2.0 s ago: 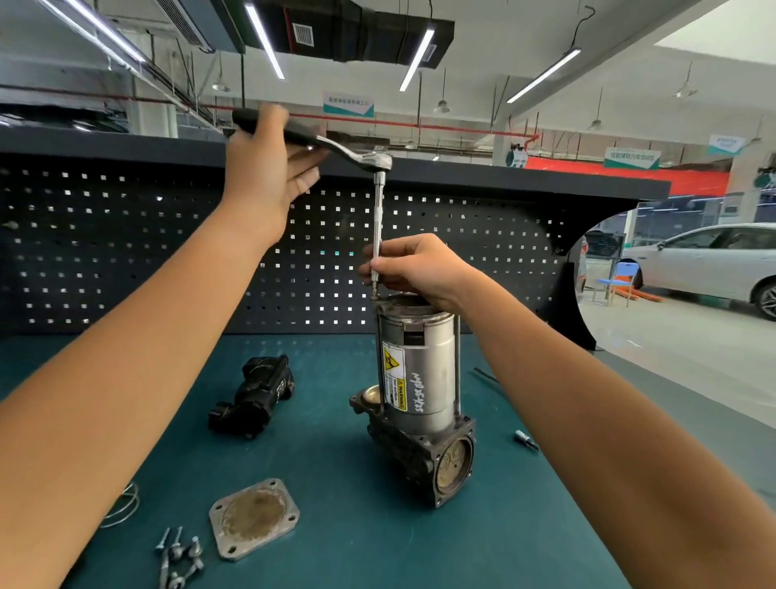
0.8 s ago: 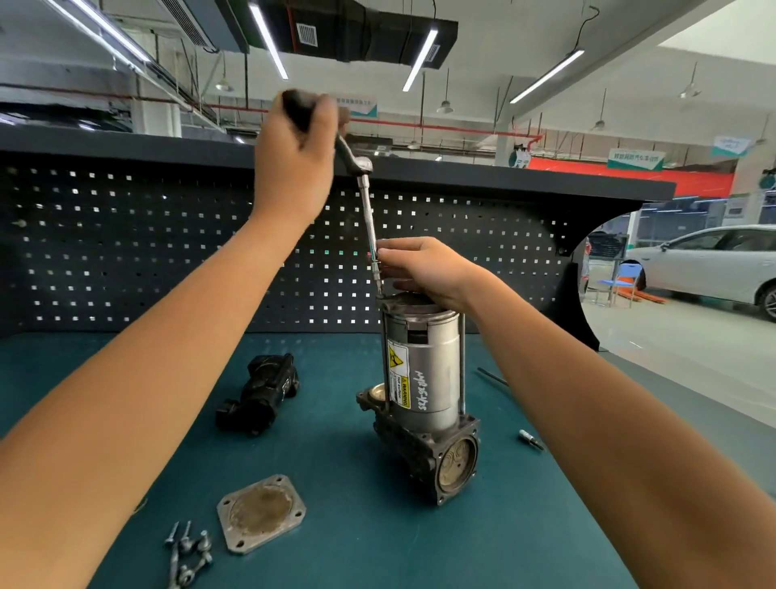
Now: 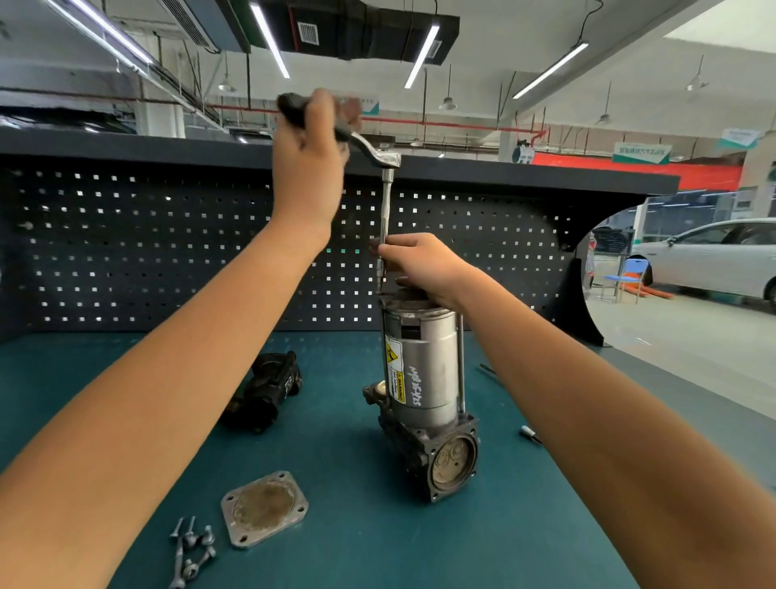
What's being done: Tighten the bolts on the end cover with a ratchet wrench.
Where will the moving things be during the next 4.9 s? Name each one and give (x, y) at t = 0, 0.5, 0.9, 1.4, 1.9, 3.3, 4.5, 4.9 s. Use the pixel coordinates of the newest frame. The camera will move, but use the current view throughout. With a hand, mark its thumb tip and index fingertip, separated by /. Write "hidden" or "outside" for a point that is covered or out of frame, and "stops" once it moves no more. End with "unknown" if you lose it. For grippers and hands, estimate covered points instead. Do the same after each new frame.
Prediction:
ratchet wrench with extension: (380, 158) (380, 148) (373, 158) (379, 159) (380, 156) (357, 162) (376, 161) (361, 159)
left hand: (326, 97)/(338, 108) (407, 109)/(400, 132) (267, 121)/(300, 126) (327, 92)/(336, 107) (406, 129)/(390, 134) (270, 148)/(294, 153) (299, 128)/(308, 131) (297, 102)/(313, 117)

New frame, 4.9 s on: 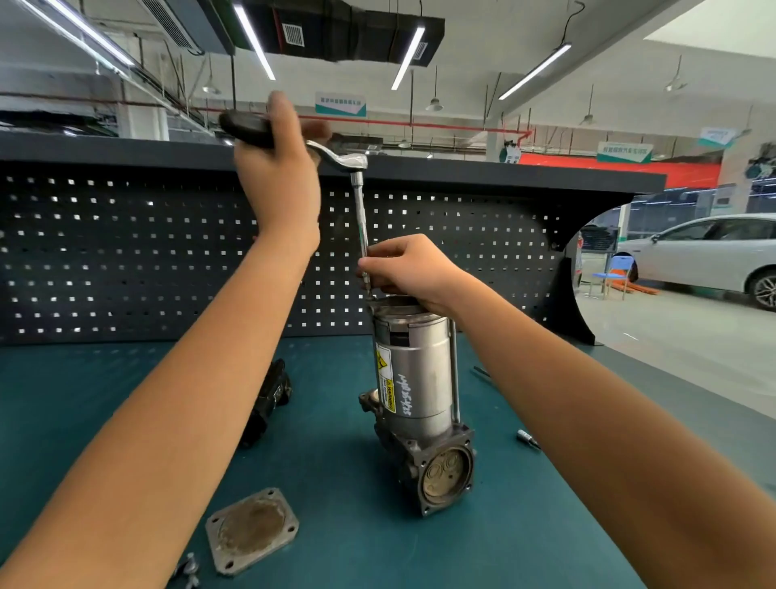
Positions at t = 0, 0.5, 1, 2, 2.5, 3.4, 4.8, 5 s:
ratchet wrench with extension: (347, 160) (349, 163) (374, 164) (330, 164) (381, 169) (373, 166) (342, 167) (351, 166)
left hand: (278, 100)/(295, 116) (269, 143)/(295, 151) (348, 107)/(362, 125) (238, 136)/(267, 143) (353, 112)/(355, 145) (321, 115)/(329, 141) (249, 131)/(281, 155) (288, 125)/(301, 142)
right hand: (363, 264)/(360, 260) (354, 259)/(354, 264) (357, 257)/(359, 268) (390, 383)/(422, 329) (398, 386)/(423, 330) (398, 386)/(420, 332) (406, 383)/(426, 329) (396, 379)/(426, 329)

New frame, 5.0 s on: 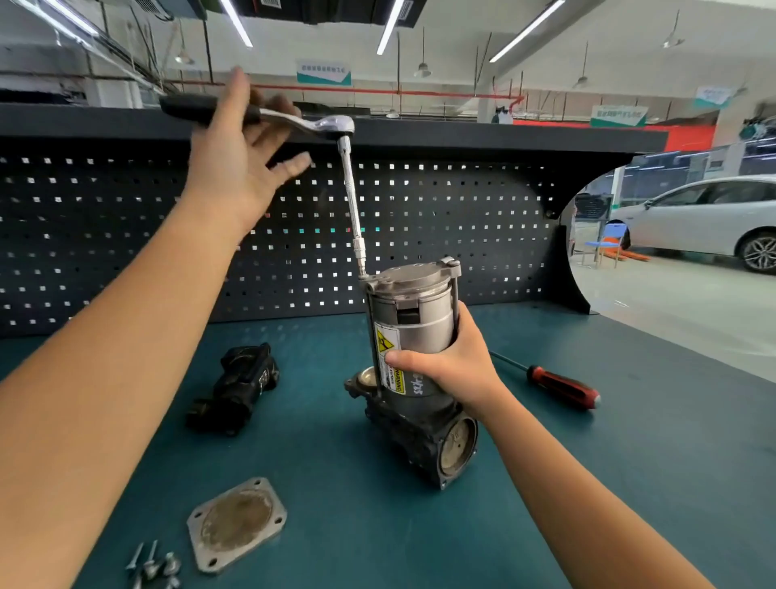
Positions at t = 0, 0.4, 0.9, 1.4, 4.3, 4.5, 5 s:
ratchet wrench with extension: (324, 125) (318, 216) (309, 340) (339, 362) (438, 85) (451, 81) (436, 89)
silver compressor motor: (415, 370) (417, 372) (405, 371) (418, 373) (444, 393) stops
right hand: (384, 361)/(416, 306) (385, 362)/(418, 309) (356, 342)/(427, 299) (373, 357)/(454, 291) (425, 230)/(415, 260) (425, 238)/(414, 242) (425, 240)/(414, 266)

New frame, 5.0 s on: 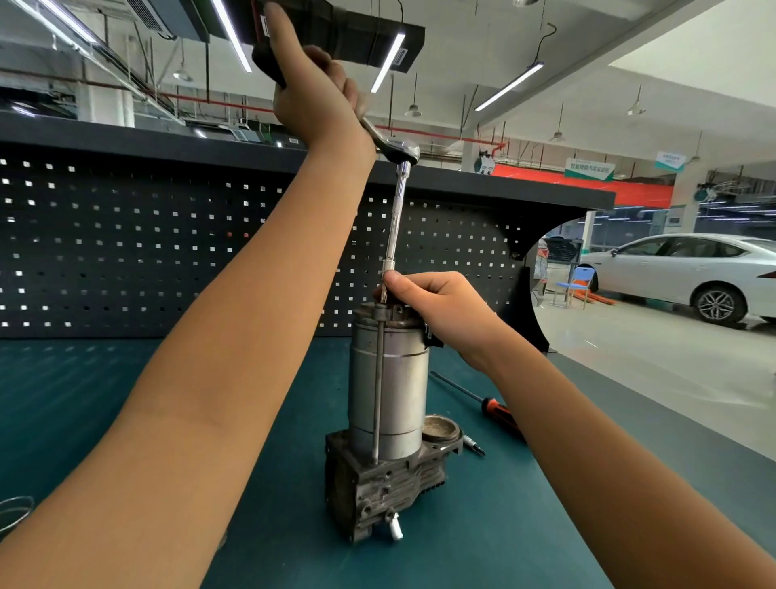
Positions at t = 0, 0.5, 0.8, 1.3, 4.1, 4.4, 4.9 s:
ratchet wrench with extension: (395, 148) (393, 144) (386, 143) (355, 150) outside outside outside
left hand: (292, 32)/(327, 67) (280, 49)/(317, 89) (272, 70)/(303, 100) (297, 26)/(311, 74) (135, 191)/(101, 206) outside outside
right hand: (382, 275)/(370, 297) (378, 277)/(371, 297) (386, 248)/(366, 235) (370, 261)/(362, 276) (360, 332)/(386, 323) (360, 336)/(381, 307) (356, 337)/(391, 312)

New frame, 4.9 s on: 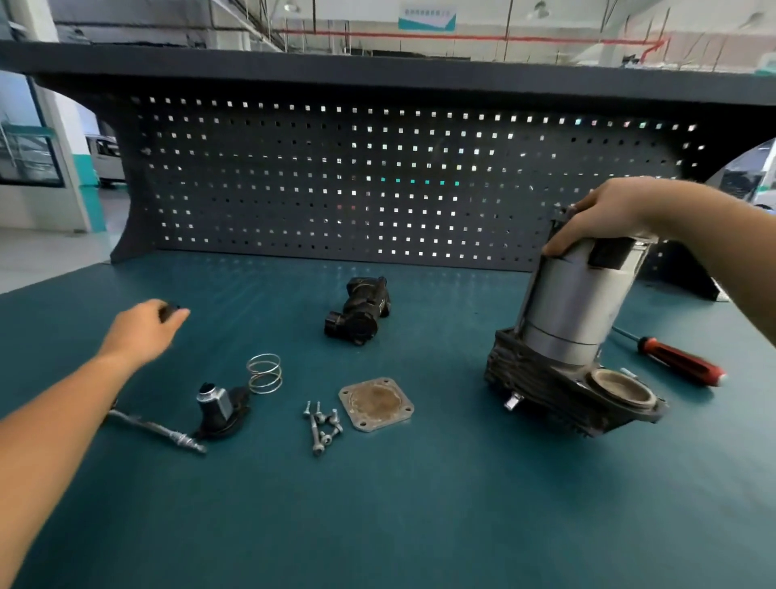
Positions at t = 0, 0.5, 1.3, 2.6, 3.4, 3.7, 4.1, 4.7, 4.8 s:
ratchet wrench with extension: (119, 414) (181, 372) stops
silver compressor motor: (571, 322) (572, 321) (582, 324) (549, 315) (505, 344) (503, 353) (496, 358) (479, 362) (479, 363)
black pump head assembly: (360, 310) (360, 310) (360, 310) (360, 310) (360, 310) (360, 310) (360, 310) (360, 310) (377, 300)
left hand: (184, 311)/(171, 325) (358, 280)/(352, 252) (599, 202)/(592, 211) (489, 296)/(491, 249) (499, 353)/(484, 291) (502, 371)/(477, 291) (487, 399)/(488, 311) (428, 339)/(428, 315) (392, 315)/(383, 287)
right hand: (538, 249)/(568, 229) (528, 248)/(568, 230) (613, 202)/(633, 199) (533, 247)/(512, 244) (510, 282)/(521, 265) (512, 317)/(516, 271) (508, 319)/(511, 300) (493, 333)/(501, 318) (495, 330)/(492, 323)

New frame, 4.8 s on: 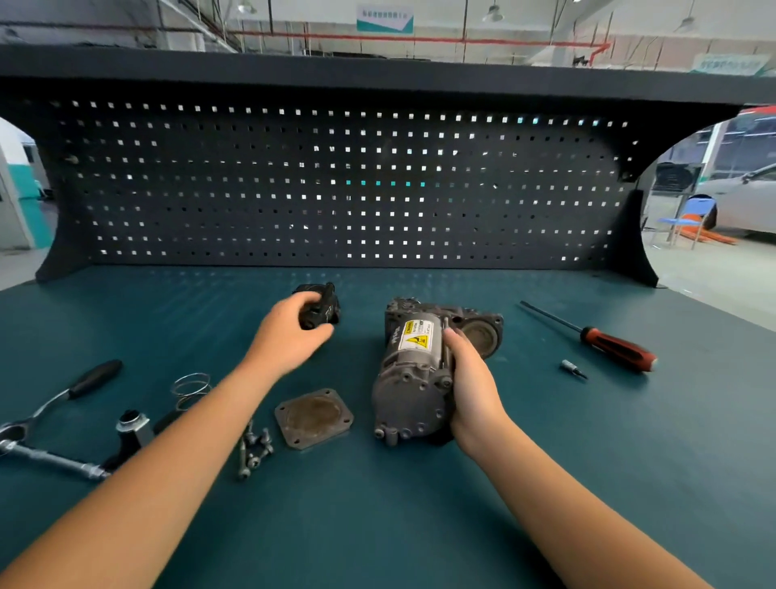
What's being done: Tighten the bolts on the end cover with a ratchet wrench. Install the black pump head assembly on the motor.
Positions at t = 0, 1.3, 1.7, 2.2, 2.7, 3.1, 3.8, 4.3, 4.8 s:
black pump head assembly: (318, 307) (558, 334) (537, 365) (502, 384) (551, 409) (556, 406) (550, 402) (551, 396) (558, 397)
metal coil spring: (192, 390) (192, 390) (192, 390) (197, 404) (430, 300) (496, 318) (494, 327) (498, 325) (488, 329)
left hand: (332, 322)/(323, 293) (523, 377)/(499, 309) (420, 412)/(431, 361) (203, 389)/(193, 393) (450, 317)/(447, 290) (526, 313)/(498, 313) (475, 331)/(470, 332) (479, 319)/(465, 329) (477, 312)/(478, 316)
right hand: (434, 331)/(435, 324) (526, 292)/(499, 307) (519, 329)/(498, 332) (500, 347)/(482, 353) (516, 379)/(490, 390) (505, 373)/(488, 387) (499, 373)/(483, 387) (497, 369)/(484, 383) (508, 354)/(495, 382)

